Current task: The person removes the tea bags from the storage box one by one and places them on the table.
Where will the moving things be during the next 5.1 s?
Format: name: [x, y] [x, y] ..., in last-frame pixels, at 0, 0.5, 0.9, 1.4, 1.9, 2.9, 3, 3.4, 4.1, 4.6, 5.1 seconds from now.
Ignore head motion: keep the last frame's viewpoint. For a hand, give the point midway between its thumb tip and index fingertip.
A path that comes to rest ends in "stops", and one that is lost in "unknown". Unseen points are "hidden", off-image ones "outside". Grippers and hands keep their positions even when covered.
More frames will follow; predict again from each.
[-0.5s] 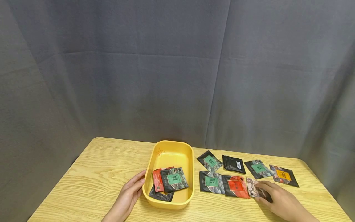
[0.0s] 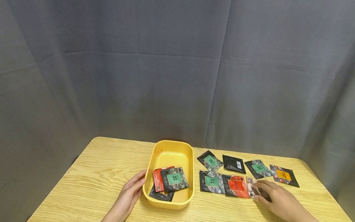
right hand: [248, 187] [238, 186] [230, 185] [214, 183] [200, 186] [178, 180] [176, 179] [170, 180] [172, 181] [171, 176] [172, 173]

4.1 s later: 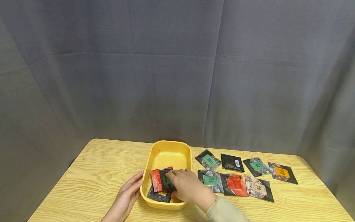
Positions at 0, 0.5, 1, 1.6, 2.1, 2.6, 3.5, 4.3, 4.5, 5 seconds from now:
green and black tea bag: [169, 180] [167, 177] [167, 177] [174, 179] [195, 180] [213, 182] [240, 186] [268, 188] [274, 188] [283, 190]
right hand: [170, 182] [169, 176] [170, 174] [178, 174] [198, 175] [214, 177] [238, 183] [264, 185] [268, 184] [282, 191]

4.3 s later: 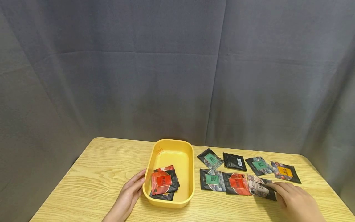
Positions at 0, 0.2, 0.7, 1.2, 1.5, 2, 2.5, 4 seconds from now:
green and black tea bag: [271, 187] [277, 187] [286, 189] [289, 192] stops
right hand: [267, 185] [271, 183] [285, 190] [289, 191] [290, 193] [285, 196] [285, 197] [281, 197]

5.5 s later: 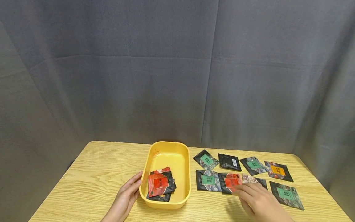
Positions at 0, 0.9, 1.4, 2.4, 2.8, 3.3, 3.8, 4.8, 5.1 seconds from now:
red and black tea bag: [161, 183] [161, 183] [160, 183] [157, 185] [157, 182] [159, 177] [168, 175] [209, 180] [216, 185]
right hand: [232, 190] [182, 180] [167, 181] [160, 185] [160, 181] [163, 174] [174, 172] [209, 177] [217, 182]

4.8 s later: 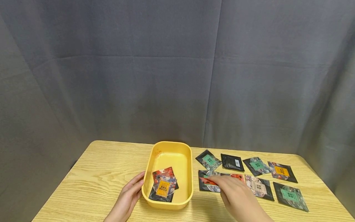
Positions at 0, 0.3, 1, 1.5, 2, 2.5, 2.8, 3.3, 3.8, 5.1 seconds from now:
red and black tea bag: [212, 181] [219, 185] [217, 200] [215, 206] [214, 209] [214, 209] [214, 210] [215, 216] stops
right hand: [212, 178] [220, 183] [212, 204] [209, 208] [207, 210] [207, 210] [207, 212] [207, 207] [206, 201] [172, 181]

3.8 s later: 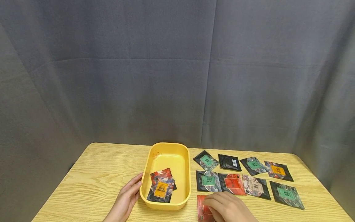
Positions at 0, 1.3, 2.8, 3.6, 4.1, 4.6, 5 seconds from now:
orange and black tea bag: [161, 189] [161, 189] [159, 189] [163, 178] [174, 177] [210, 186] [233, 190]
right hand: [204, 201] [170, 181] [160, 188] [166, 172] [179, 172] [210, 181] [229, 185]

